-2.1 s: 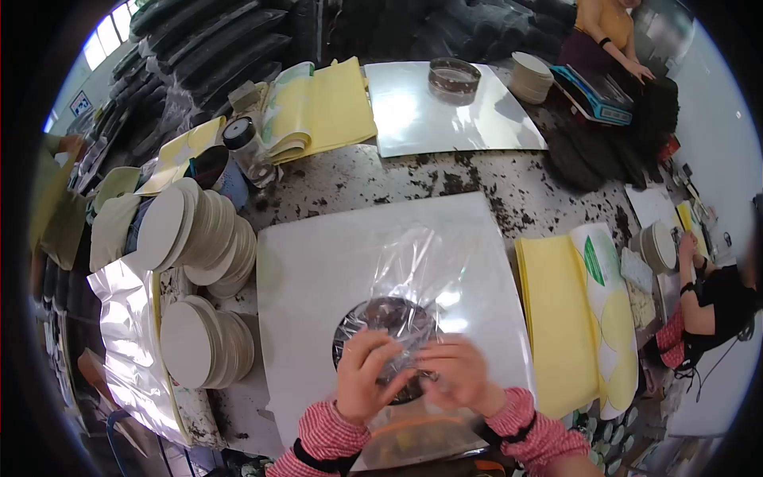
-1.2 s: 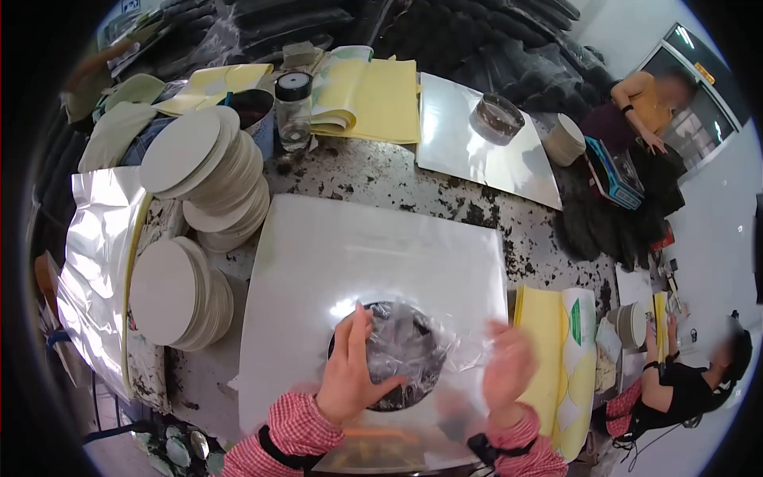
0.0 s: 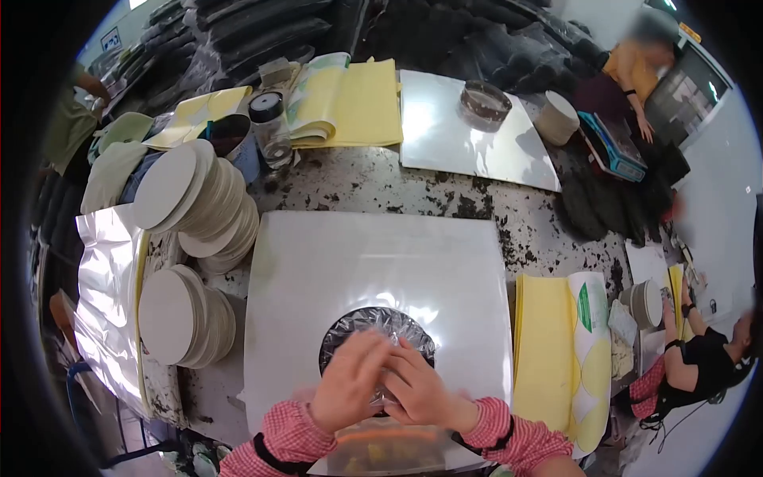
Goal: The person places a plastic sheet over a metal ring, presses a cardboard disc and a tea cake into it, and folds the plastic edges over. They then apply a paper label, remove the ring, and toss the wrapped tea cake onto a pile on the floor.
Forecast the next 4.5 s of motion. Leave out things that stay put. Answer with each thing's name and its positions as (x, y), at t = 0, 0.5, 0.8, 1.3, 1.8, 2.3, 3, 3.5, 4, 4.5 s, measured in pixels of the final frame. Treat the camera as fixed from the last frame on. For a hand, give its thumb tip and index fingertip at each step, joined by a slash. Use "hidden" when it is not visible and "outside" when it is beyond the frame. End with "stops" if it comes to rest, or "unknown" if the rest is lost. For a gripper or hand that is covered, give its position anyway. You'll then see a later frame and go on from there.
metal ring: (377, 361) (377, 361) (377, 361) (377, 361) (377, 361) (377, 361) (364, 385) (386, 395) (369, 399) (328, 474)
dark tea cake: (377, 359) (374, 359) (376, 360) (381, 362) (373, 358) (375, 358) (377, 378) outside hidden hidden
clear plastic sheet: (377, 352) (374, 356) (380, 359) (385, 360) (373, 358) (375, 358) (377, 378) outside hidden hidden
round green paper label: (591, 305) (591, 305) (593, 307) (586, 306) (398, 357) (373, 360) (376, 367) outside hidden hidden
left hand: (389, 393)/(374, 344) (401, 391)/(390, 333) (395, 390)/(387, 338) (394, 391)/(391, 335) (399, 385)/(402, 343) (370, 373)/(361, 327) (378, 425)/(391, 406) (198, 466)/(205, 455) (269, 455)/(265, 449) (264, 447)/(261, 444)
right hand: (379, 403)/(372, 382) (402, 355)/(399, 345) (565, 320)/(568, 313) (573, 315)/(574, 310) (432, 402)/(438, 398) (359, 370)/(364, 317) (426, 373)/(418, 363) (432, 383)/(429, 369) (387, 449)/(403, 434) outside/(375, 475)

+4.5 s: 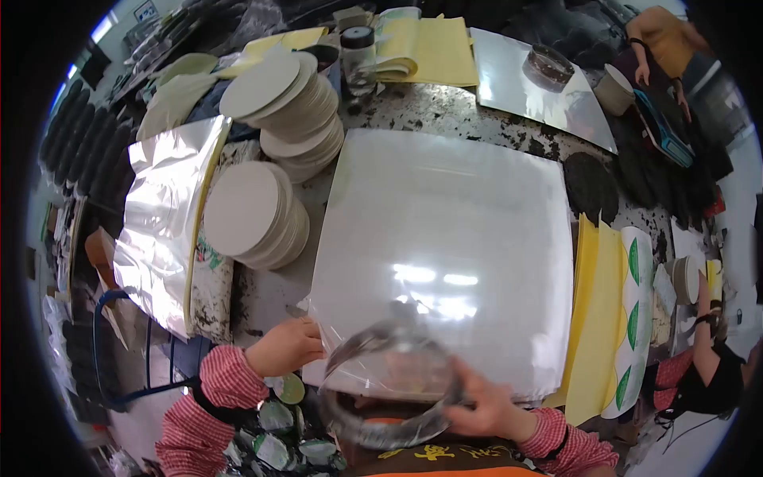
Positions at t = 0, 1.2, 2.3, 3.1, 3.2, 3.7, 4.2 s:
metal ring: (390, 388) (463, 255) stops
clear plastic sheet: (439, 262) (455, 255) (455, 255) (455, 255) (455, 255) (455, 255) (450, 264)
cardboard disc: (242, 207) (413, 216) hidden hidden hidden hidden hidden
dark tea cake: (590, 188) (614, 182) (481, 241) (466, 246) (472, 245) (474, 242) (488, 229)
left hand: (320, 358)/(318, 355) (422, 274)/(432, 253) (432, 238)/(432, 203) (441, 277)/(454, 224) (455, 279)/(458, 235) (453, 286)/(441, 276) (368, 202)/(363, 205)
right hand: (440, 418)/(440, 390) (598, 200)/(605, 180) (481, 297)/(487, 251) (459, 279)/(468, 226) (458, 274)/(464, 231) (469, 286)/(482, 282) (495, 228)/(501, 225)

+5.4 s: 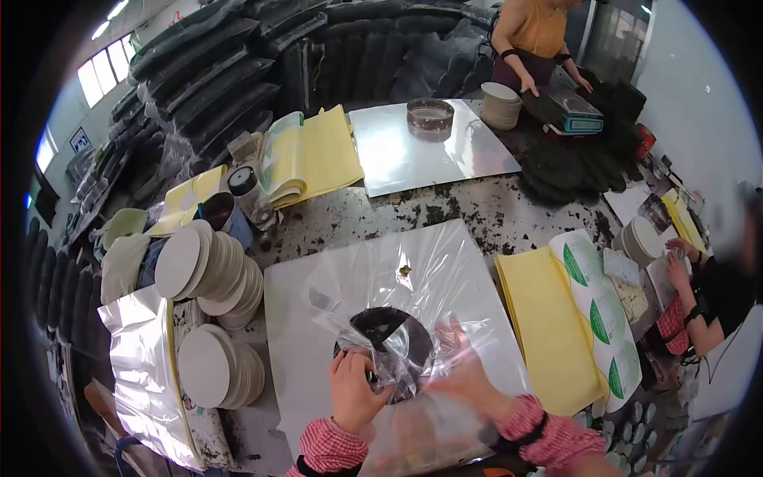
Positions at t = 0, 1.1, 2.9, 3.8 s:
clear plastic sheet: (399, 346) (388, 357) (388, 361) (381, 362)
round green paper label: (624, 371) (624, 371) (462, 346) (378, 365)
left hand: (390, 385)/(370, 361) (400, 381)/(393, 341) (410, 370)/(394, 333) (391, 365)/(373, 333)
right hand: (420, 381)/(442, 322) (392, 385)/(380, 372) (457, 387)/(467, 376) (378, 346)/(372, 321)

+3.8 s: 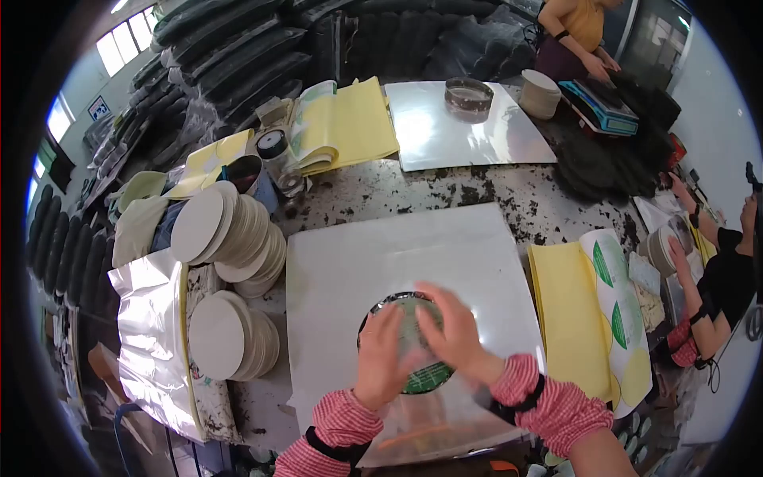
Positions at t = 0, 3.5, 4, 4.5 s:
metal ring: (407, 342) hidden hidden (393, 379)
clear plastic sheet: hidden (428, 302) (421, 330) (414, 354)

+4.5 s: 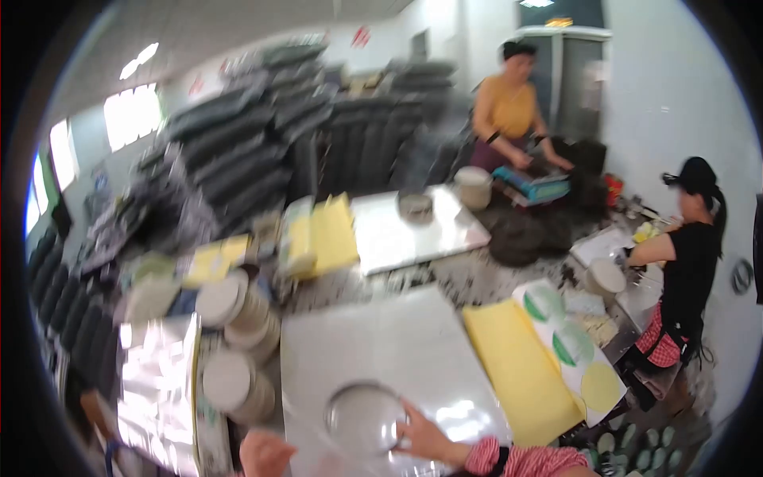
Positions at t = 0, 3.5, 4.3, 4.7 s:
metal ring: (366, 420) (368, 382) stops
clear plastic sheet: (381, 399) (381, 365) (376, 390) (371, 378)
cardboard disc: (227, 380) (227, 380) (367, 377) hidden
dark tea cake: hidden (489, 266) (381, 309) (365, 369)
left hand: (293, 452)/(288, 447) (238, 391)/(232, 376) (393, 400)/(392, 370) (343, 373)/(337, 353)
right hand: (390, 449)/(398, 432) (500, 264)/(516, 256) (421, 300)/(420, 287) (391, 373)/(404, 338)

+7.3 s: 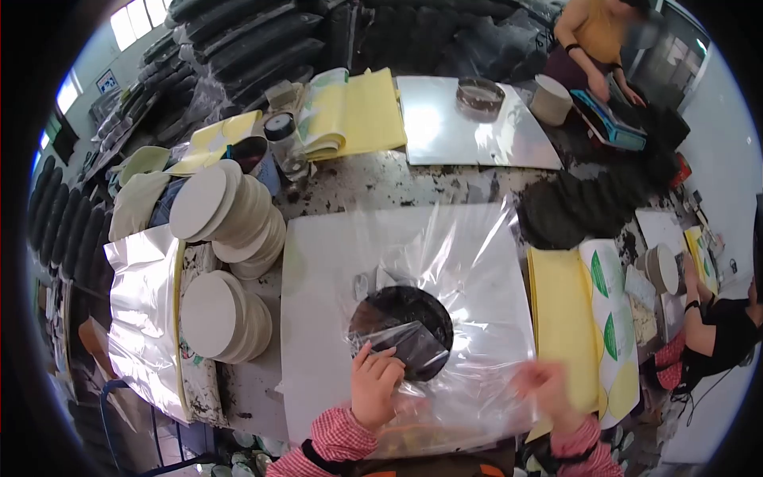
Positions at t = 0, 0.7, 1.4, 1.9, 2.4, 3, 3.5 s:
clear plastic sheet: (423, 328) (403, 317) (407, 336) (414, 336) (408, 337) (411, 337) (398, 345)
round green paper label: (619, 334) (619, 334) (619, 334) (622, 330) (515, 332) (403, 338) (396, 348)
left hand: (404, 380)/(406, 366) (410, 356)/(392, 321) (417, 356)/(407, 309) (418, 361)/(408, 314) (426, 360)/(410, 315) (395, 348)/(392, 319) (436, 364)/(420, 323)
right hand: (529, 386)/(531, 366) (439, 329)/(444, 306) (432, 345)/(435, 342) (602, 350)/(607, 345) (485, 364)/(503, 336) (385, 351)/(392, 295) (411, 314)/(411, 295)

